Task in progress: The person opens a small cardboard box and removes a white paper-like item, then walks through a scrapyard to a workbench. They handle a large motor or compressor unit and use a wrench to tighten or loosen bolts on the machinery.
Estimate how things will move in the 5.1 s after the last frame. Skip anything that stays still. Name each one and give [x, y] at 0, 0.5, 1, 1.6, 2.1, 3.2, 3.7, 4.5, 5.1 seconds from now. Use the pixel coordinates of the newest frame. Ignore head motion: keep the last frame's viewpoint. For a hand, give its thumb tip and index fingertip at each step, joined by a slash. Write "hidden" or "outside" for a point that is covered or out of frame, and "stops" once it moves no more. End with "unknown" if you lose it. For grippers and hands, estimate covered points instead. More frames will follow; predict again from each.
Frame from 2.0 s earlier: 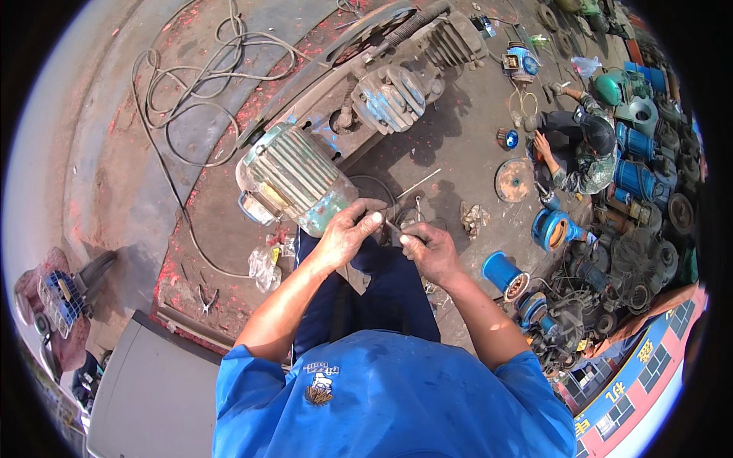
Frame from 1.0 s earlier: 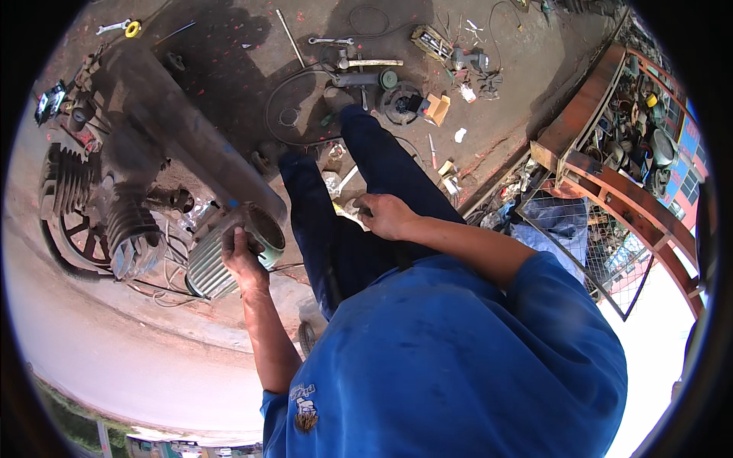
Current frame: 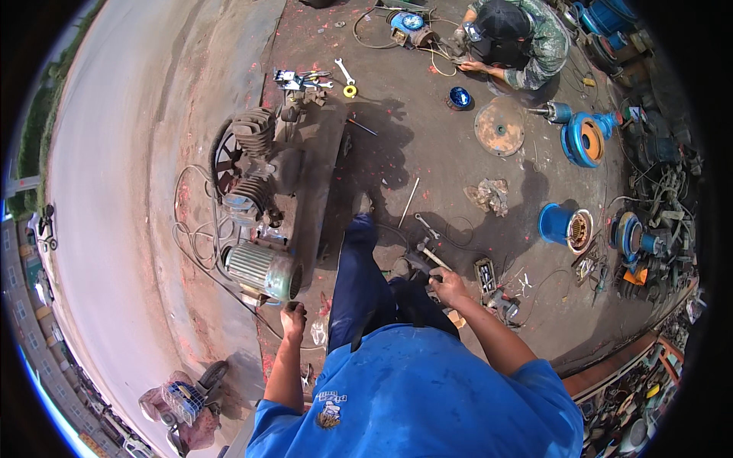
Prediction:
large silver open-end wrench: [345, 71] [345, 71] [345, 71] [345, 71] [339, 71] [187, 125] [192, 185] [197, 187] [201, 188]
small dark metal rod: [292, 306] [281, 190] [266, 200] hidden hidden hidden hidden hidden hidden
left hand: [302, 305]/[303, 306] [286, 186]/[290, 191] [267, 194]/[274, 201] [400, 202]/[404, 208] [389, 176]/[395, 181] [377, 254]/[378, 250] [386, 276]/[386, 272] [406, 290]/[407, 285] [361, 324]/[361, 320]
right hand: [431, 281]/[435, 273] [405, 145]/[407, 140] [342, 95]/[346, 93] [349, 70]/[354, 69] [337, 76]/[342, 70] [164, 155]/[168, 152] [182, 205]/[188, 201] [158, 199]/[166, 199] [160, 204]/[168, 204]

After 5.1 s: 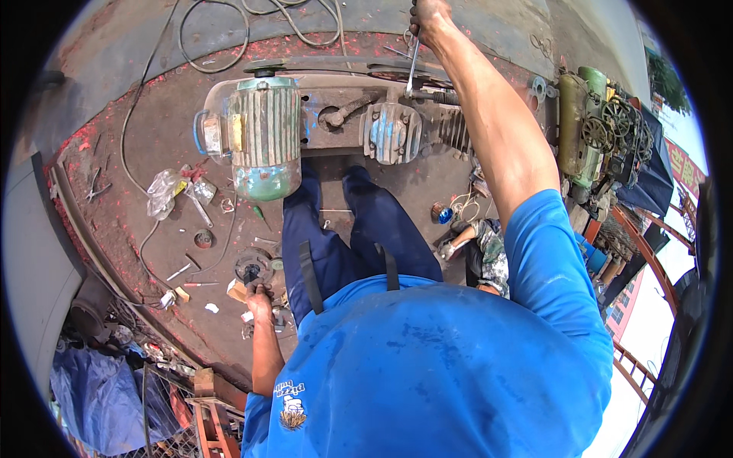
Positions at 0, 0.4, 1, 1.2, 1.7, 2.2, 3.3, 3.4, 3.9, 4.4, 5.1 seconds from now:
large silver open-end wrench: [415, 48] [429, 47] [416, 63] [431, 57] [449, 84] [441, 51] [444, 64] [436, 139] [444, 53] [436, 55] [471, 68]
left hand: [261, 285]/[263, 281] [261, 290]/[264, 287] [265, 276]/[268, 273] [262, 275]/[266, 272] [267, 274]/[270, 270] [294, 279]/[297, 274] [294, 276]/[296, 270] [294, 274]/[297, 269] [295, 273]/[297, 267] [299, 271]/[303, 266] [301, 270]/[303, 266]
right hand: outside outside/[426, 2] [390, 5]/[397, 7] [405, 57]/[419, 40] [431, 89]/[438, 81] [437, 39]/[433, 48] [426, 68]/[431, 62] [425, 146]/[427, 136] [448, 36]/[439, 42] [444, 36]/[440, 45] [470, 57]/[463, 55]

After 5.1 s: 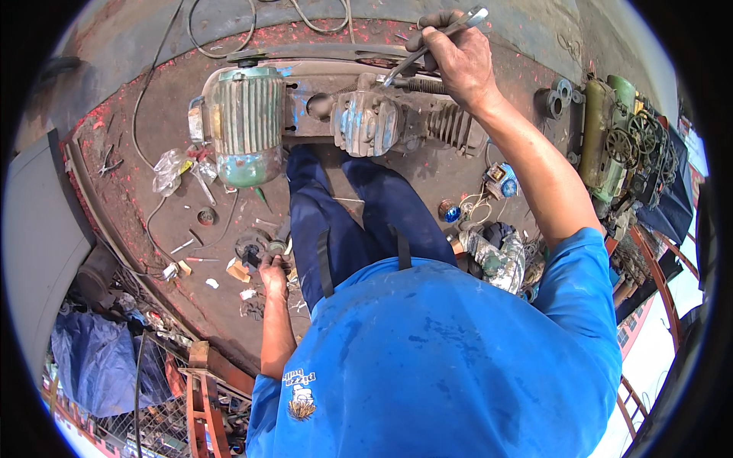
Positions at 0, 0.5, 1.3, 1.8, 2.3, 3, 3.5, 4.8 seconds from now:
large silver open-end wrench: [428, 45] [410, 41] [423, 40] [420, 46] [431, 128] [412, 46] [410, 97] [276, 214]
left hand: [278, 256]/[282, 253] [279, 262]/[282, 257] [277, 258]/[281, 254] [278, 255]/[281, 249] [275, 247]/[280, 244] [281, 257]/[284, 252] [293, 233]/[295, 225] [296, 222]/[299, 229]
right hand: [427, 33]/[421, 32] [417, 21]/[413, 27] [432, 17]/[426, 24] [436, 22]/[430, 32] [405, 128]/[405, 115] [419, 21]/[414, 30] [368, 110]/[379, 97] [375, 82]/[387, 77]

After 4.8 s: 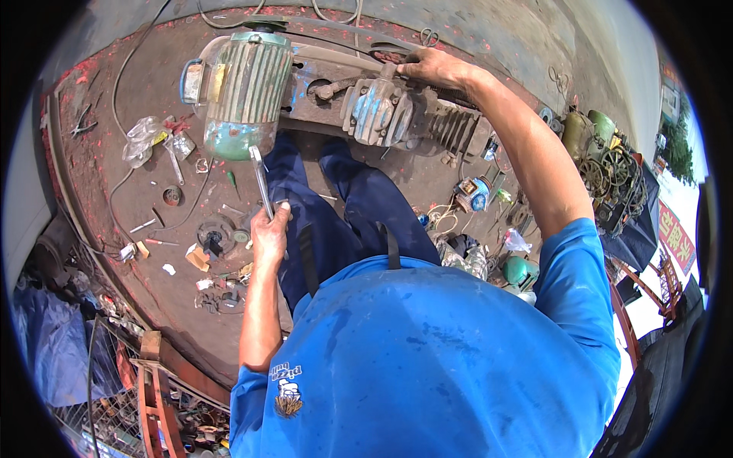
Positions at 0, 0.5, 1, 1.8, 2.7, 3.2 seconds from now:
large silver open-end wrench: [265, 192] [298, 155] [481, 46] [441, 33] [448, 40] [459, 39]
small dark metal rod: hidden hidden [326, 118] [308, 167] [292, 180] [281, 190]
left hand: [287, 204]/[287, 213] [327, 172]/[324, 187] [350, 128]/[343, 135] [309, 168]/[312, 155] [292, 182]/[299, 179] [282, 193]/[287, 189]
right hand: [399, 71]/[407, 70] [403, 88]/[411, 62] [480, 31]/[465, 47] [435, 33]/[437, 32] [447, 33]/[443, 41] [474, 21]/[465, 30]

